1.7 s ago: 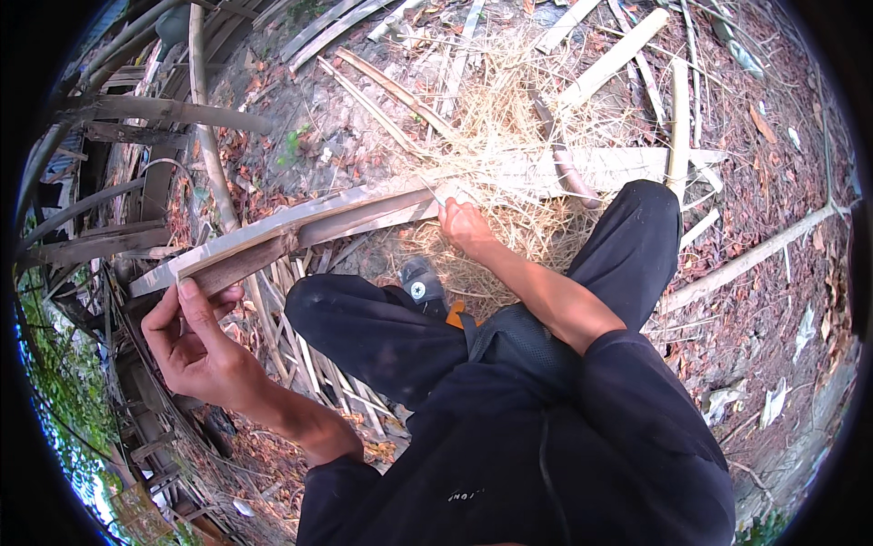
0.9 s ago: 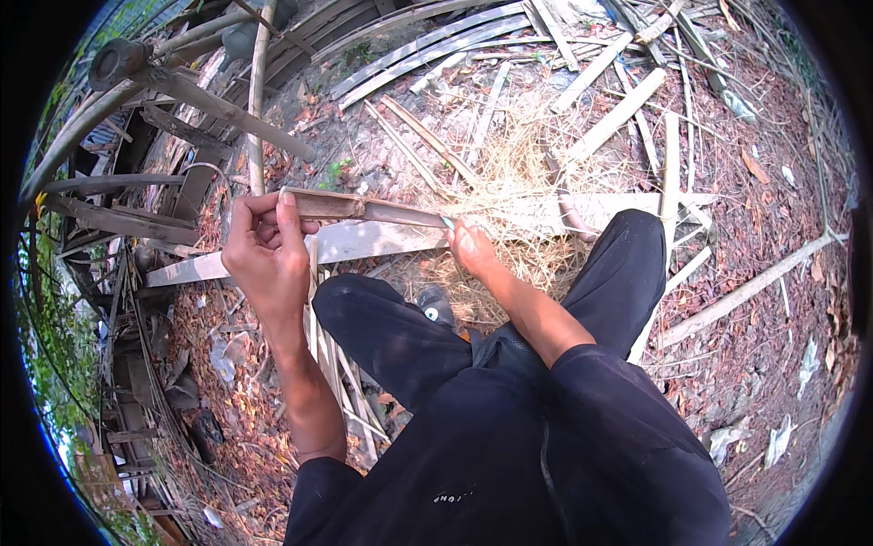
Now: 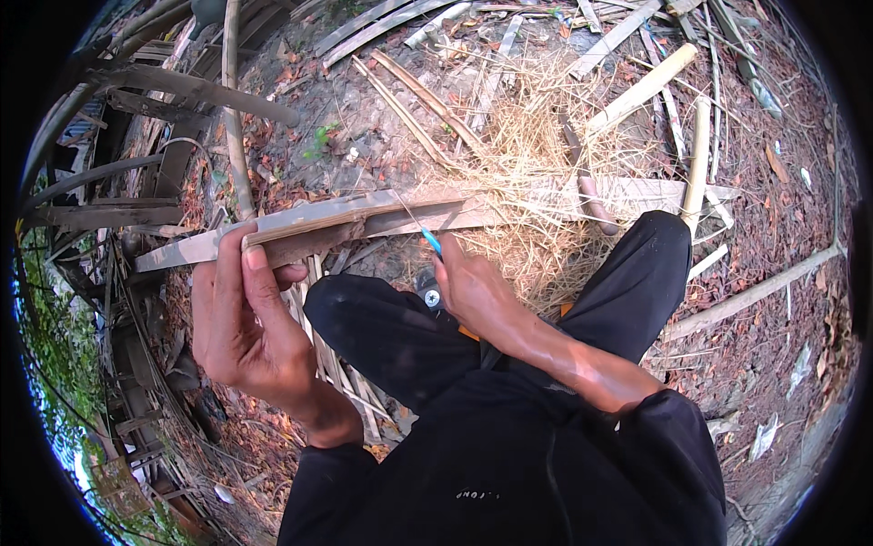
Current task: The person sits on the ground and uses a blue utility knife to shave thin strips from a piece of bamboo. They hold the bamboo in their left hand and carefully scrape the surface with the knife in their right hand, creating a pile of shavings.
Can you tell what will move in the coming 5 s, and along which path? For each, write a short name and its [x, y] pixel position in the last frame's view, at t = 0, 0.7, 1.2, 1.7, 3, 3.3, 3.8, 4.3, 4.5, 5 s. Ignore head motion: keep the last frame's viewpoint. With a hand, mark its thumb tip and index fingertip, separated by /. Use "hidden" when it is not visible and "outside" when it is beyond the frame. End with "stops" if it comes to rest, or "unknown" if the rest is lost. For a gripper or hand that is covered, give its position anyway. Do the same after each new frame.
split bamboo strip: [366, 218] [393, 237] [434, 261] [439, 231] [458, 239] [443, 231] [436, 228] [420, 250] [406, 257] [414, 280]
blue utility knife: [432, 242] [434, 238] [499, 251] [470, 226] [485, 225] [496, 225] [493, 218] [503, 226] [494, 227] [461, 253]
left hand: [248, 251]/[244, 219] [274, 267]/[267, 239] [302, 282]/[292, 248] [329, 262]/[318, 232] [345, 263]/[332, 231] [336, 254]/[326, 229] [319, 255]/[305, 229] [297, 288]/[285, 262] [288, 306]/[278, 279] [305, 330]/[297, 304]
right hand: [438, 264]/[447, 256] [440, 258]/[451, 246] [497, 260]/[508, 261] [480, 241]/[486, 244] [492, 234]/[502, 234] [499, 234]/[509, 234] [497, 232]/[504, 224] [501, 232]/[510, 235] [496, 232]/[505, 231] [468, 269]/[477, 267]

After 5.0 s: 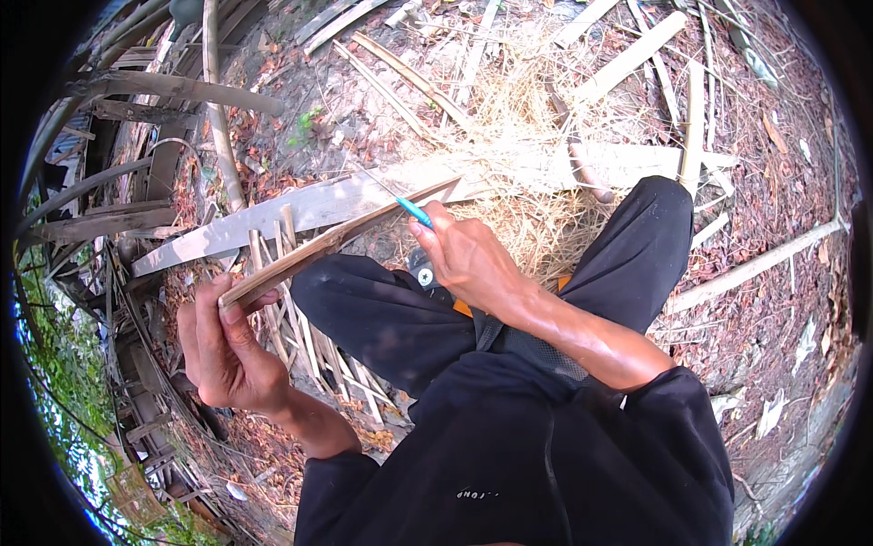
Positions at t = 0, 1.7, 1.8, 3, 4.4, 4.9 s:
split bamboo strip: [338, 236] [383, 227] [373, 230] [303, 250] [182, 245] [242, 258]
blue utility knife: [415, 212] [492, 199] [492, 198] [371, 258] [237, 334] [328, 303]
left hand: [221, 301]/[211, 273] [246, 295]/[241, 264] [241, 299]/[236, 268] [192, 298]/[179, 272] [139, 281]/[111, 288] [153, 294]/[122, 293]
right hand: [423, 229]/[436, 226] [492, 201]/[501, 200] [493, 202]/[502, 201] [382, 296]/[402, 270] [253, 390]/[291, 365] [336, 380]/[394, 352]

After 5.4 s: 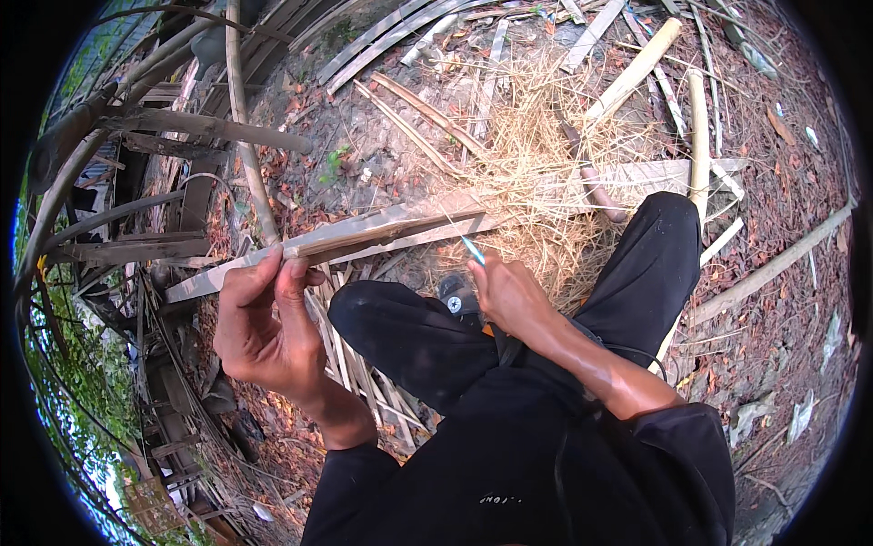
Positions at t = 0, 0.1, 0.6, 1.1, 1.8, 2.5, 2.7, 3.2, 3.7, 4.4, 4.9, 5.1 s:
split bamboo strip: [389, 235] [395, 220] [369, 200] [377, 211] [401, 194] [418, 213] [427, 222] [414, 247] [406, 275] [360, 318] [380, 279] [373, 272]
blue utility knife: [473, 251] [502, 263] [453, 243] [454, 230] [477, 211] [492, 217] [516, 225] [504, 226] [485, 241] [504, 258] [492, 236] [494, 230]
left hand: [292, 261]/[276, 253] [295, 249]/[276, 240] [269, 223]/[258, 220] [279, 233]/[265, 232] [300, 215]/[286, 214] [315, 239]/[300, 237] [319, 255]/[305, 251] [306, 303]/[288, 293] [298, 328]/[284, 320] [282, 357]/[269, 345] [300, 321]/[289, 305] [285, 319]/[276, 304]
right hand: [470, 272]/[483, 276] [500, 264]/[511, 269] [456, 256]/[475, 265] [453, 237]/[469, 249] [478, 217]/[488, 235] [498, 229]/[510, 225] [513, 231]/[525, 233] [502, 232]/[511, 236] [495, 261]/[498, 240] [502, 258]/[514, 253] [491, 241]/[502, 239] [497, 236]/[509, 235]

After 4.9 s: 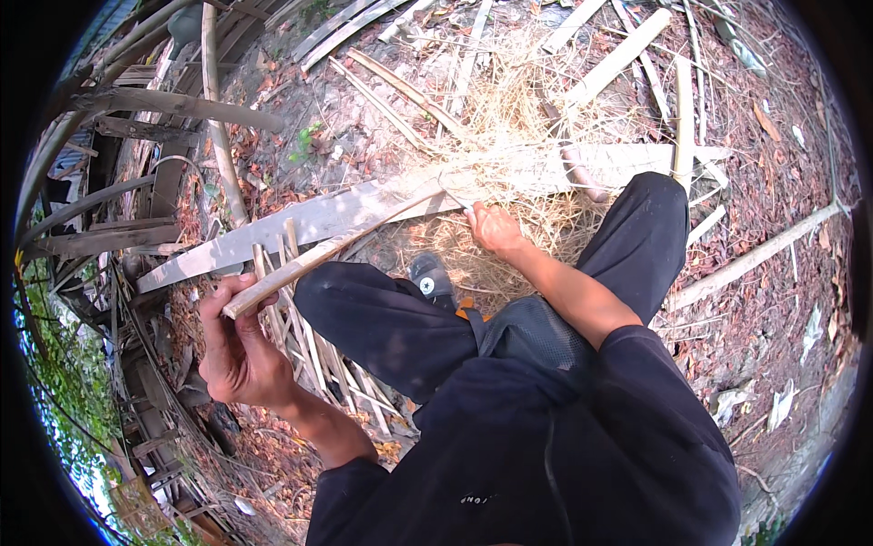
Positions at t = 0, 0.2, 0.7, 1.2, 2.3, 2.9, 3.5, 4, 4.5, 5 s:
split bamboo strip: [334, 244] [329, 239] [316, 267] [287, 258] [351, 192] [334, 221] [314, 235] [330, 239] [324, 233] [256, 258]
blue utility knife: [468, 209] [469, 204] [480, 211] [345, 286] [455, 200] [479, 204] [459, 190] [488, 200] [480, 195] [420, 180]
left hand: [238, 298]/[224, 278] [225, 298]/[215, 279] [218, 334]/[211, 326] [220, 306]/[203, 292] [254, 235]/[238, 217] [224, 267]/[216, 252] [207, 305]/[186, 292] [217, 295]/[204, 298] [204, 286]/[187, 275] [179, 294]/[155, 279]
right hand: [466, 215]/[479, 213] [472, 210]/[485, 209] [476, 213]/[491, 211] [348, 314]/[374, 305] [458, 214]/[467, 210] [482, 216]/[493, 211] [466, 201]/[472, 201] [485, 207]/[495, 210] [479, 200]/[493, 197] [419, 192]/[434, 199]

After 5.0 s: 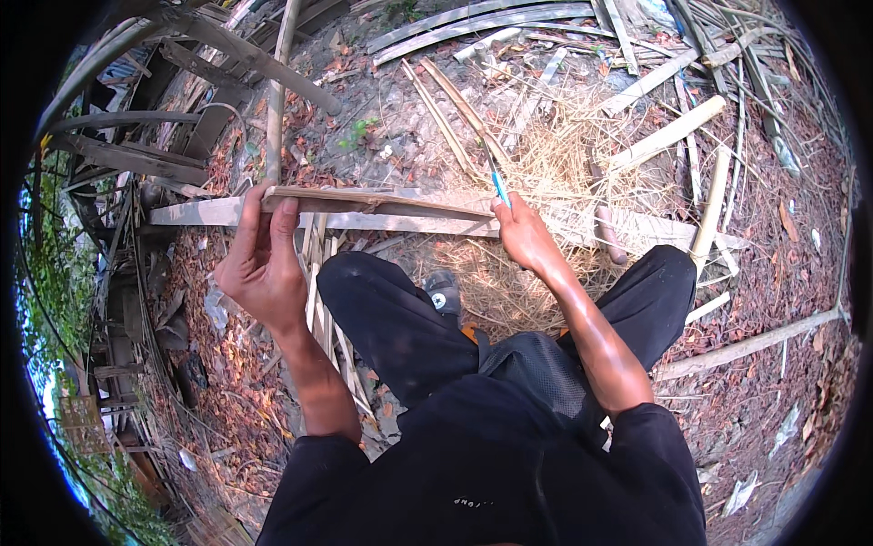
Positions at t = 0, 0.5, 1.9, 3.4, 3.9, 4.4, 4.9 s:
split bamboo strip: [378, 199] [398, 190] [461, 150] [459, 147] [470, 142] [480, 143] [468, 150]
blue utility knife: [501, 190] [421, 242] [539, 245] [506, 200] [530, 205] [473, 202] [496, 200]
left hand: [284, 203]/[263, 180] [314, 192]/[291, 166] [365, 140]/[342, 116] [383, 142]/[351, 128] [398, 137]/[369, 123] [409, 142]/[382, 123] [383, 150]/[356, 131]
right hand: [500, 199]/[505, 210] [422, 270]/[449, 268] [538, 254]/[547, 259] [508, 213]/[516, 229] [530, 216]/[538, 231] [476, 220]/[499, 224] [495, 208]/[503, 224]

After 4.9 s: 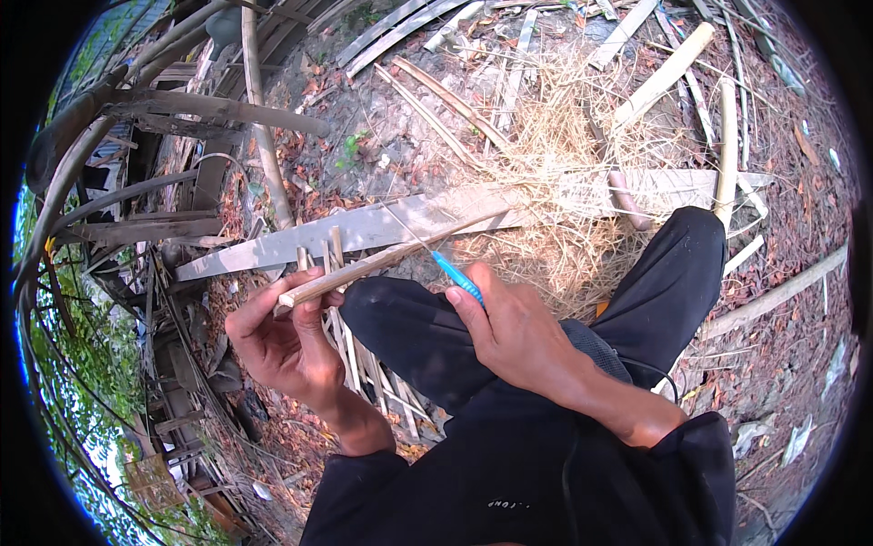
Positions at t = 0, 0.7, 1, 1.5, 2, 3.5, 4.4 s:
split bamboo strip: [397, 251] [423, 219] [431, 202] [428, 207] [410, 251] [339, 257] [415, 280]
blue utility knife: [457, 276] [527, 240] [455, 244] [451, 252] [466, 293] [370, 333] [479, 307]
left hand: [306, 291]/[271, 287] [340, 262]/[304, 252] [344, 241]/[306, 234] [353, 247]/[315, 240] [336, 290]/[299, 285] [270, 299]/[237, 293] [309, 315]/[281, 313]
right hand: [454, 292]/[472, 295] [528, 247]/[540, 252] [459, 259]/[475, 257] [448, 274]/[472, 270] [458, 317]/[483, 317] [364, 381]/[413, 380] [478, 331]/[516, 336]

